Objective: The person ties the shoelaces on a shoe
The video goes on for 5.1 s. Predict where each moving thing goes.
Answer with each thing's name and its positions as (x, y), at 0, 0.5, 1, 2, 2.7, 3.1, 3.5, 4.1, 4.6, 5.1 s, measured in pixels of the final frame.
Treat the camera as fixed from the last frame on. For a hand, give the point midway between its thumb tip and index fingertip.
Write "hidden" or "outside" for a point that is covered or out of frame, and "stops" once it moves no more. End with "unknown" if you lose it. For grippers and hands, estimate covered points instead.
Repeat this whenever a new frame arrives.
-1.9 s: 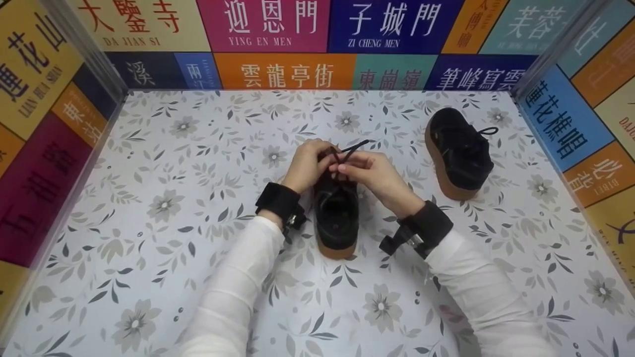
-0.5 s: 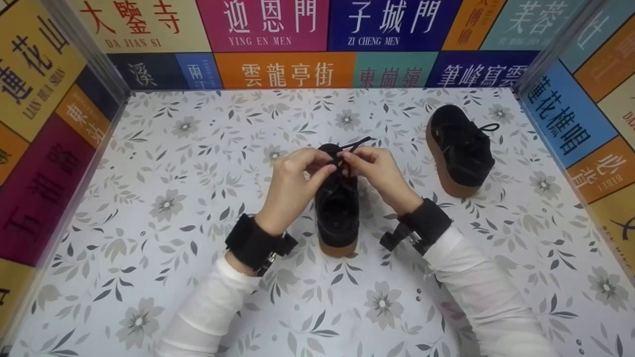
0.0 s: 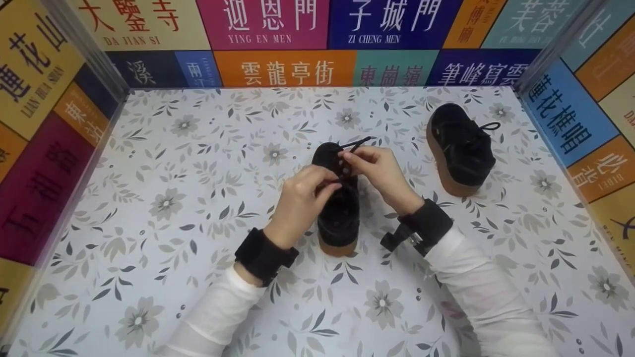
black shoelace: (341, 167) (341, 169) (340, 167) (339, 166) (339, 166) (336, 168) (337, 172) (335, 176) stops
left hand: (345, 177) (348, 187) (337, 180) (355, 172) (339, 165) (326, 163) (310, 168) (281, 167) (266, 170) (253, 172)
right hand: (349, 152) (350, 155) (349, 154) (351, 157) (350, 156) (350, 155) (354, 156) (359, 161) (366, 164) (371, 170)

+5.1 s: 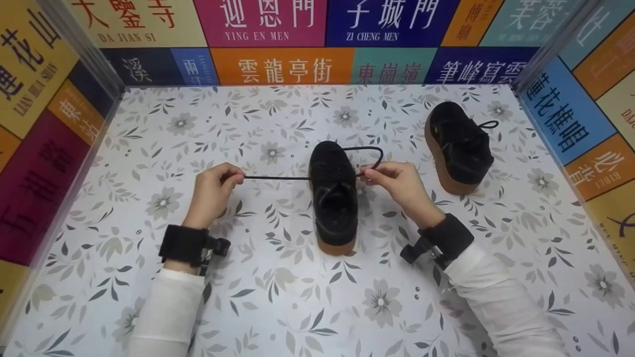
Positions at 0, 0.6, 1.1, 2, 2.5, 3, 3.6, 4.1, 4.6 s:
left hand: (251, 171) (242, 182) (238, 187) (264, 206) (280, 196) (319, 179) (321, 173) (330, 168) (340, 164)
right hand: (370, 168) (375, 176) (377, 180) (372, 178) (370, 171) (365, 167) (360, 161) (360, 157) (357, 154)

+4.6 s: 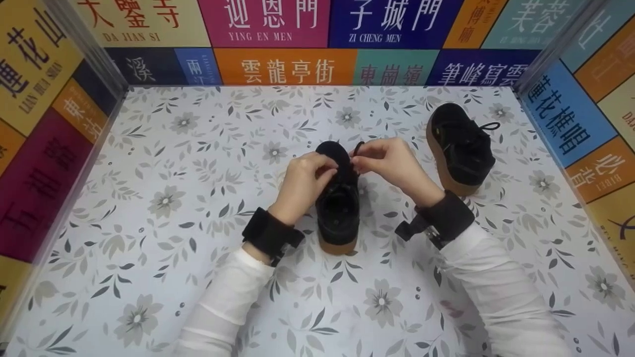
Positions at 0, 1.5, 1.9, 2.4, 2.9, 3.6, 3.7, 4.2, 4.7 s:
black shoelace: (342, 171) (340, 159) (341, 157) (337, 157) (335, 158) (335, 165) (335, 165) (335, 167) (328, 173)
left hand: (343, 164) (352, 159) (351, 159) (344, 155) (345, 158) (343, 160) (343, 160) (340, 155) (316, 147)
right hand: (359, 155) (342, 148) (342, 148) (341, 147) (341, 148) (344, 166) stops

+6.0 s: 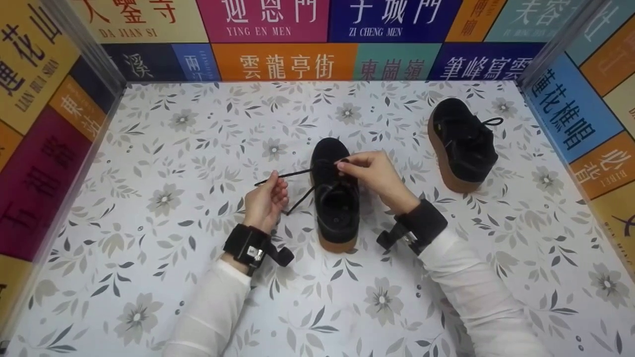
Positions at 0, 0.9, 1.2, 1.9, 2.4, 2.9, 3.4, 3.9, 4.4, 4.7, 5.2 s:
black shoelace: (322, 174) (328, 171) (329, 168) (337, 164) (339, 164) (339, 165) (340, 167) stops
left hand: (287, 172) (327, 162) (327, 158) (340, 154) (344, 155) (344, 159) (344, 168) (346, 168) (346, 160) stops

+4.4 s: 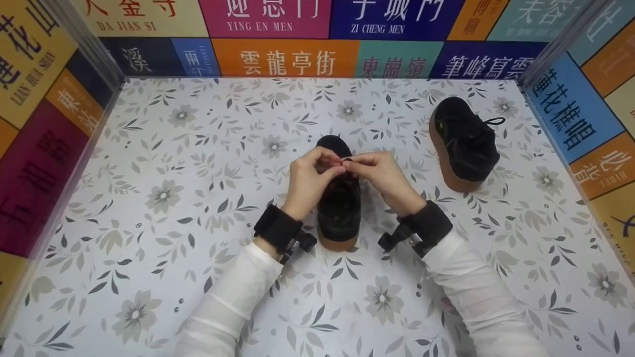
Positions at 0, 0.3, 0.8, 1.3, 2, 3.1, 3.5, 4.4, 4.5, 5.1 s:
right hand: (349, 159) (349, 158) (355, 154) (353, 162) (354, 171) stops

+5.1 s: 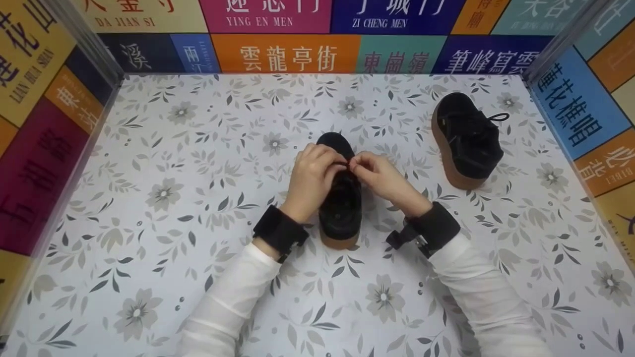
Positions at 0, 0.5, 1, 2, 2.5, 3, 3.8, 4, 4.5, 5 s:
black shoelace: (347, 167) (346, 169) (343, 173) (341, 177) (341, 175) (341, 178) stops
left hand: (352, 158) (345, 158) (337, 162) (325, 170) (341, 169) (337, 172) (324, 176) stops
right hand: (357, 164) (365, 168) (372, 168) (375, 173) (355, 168) (361, 170) (367, 180) stops

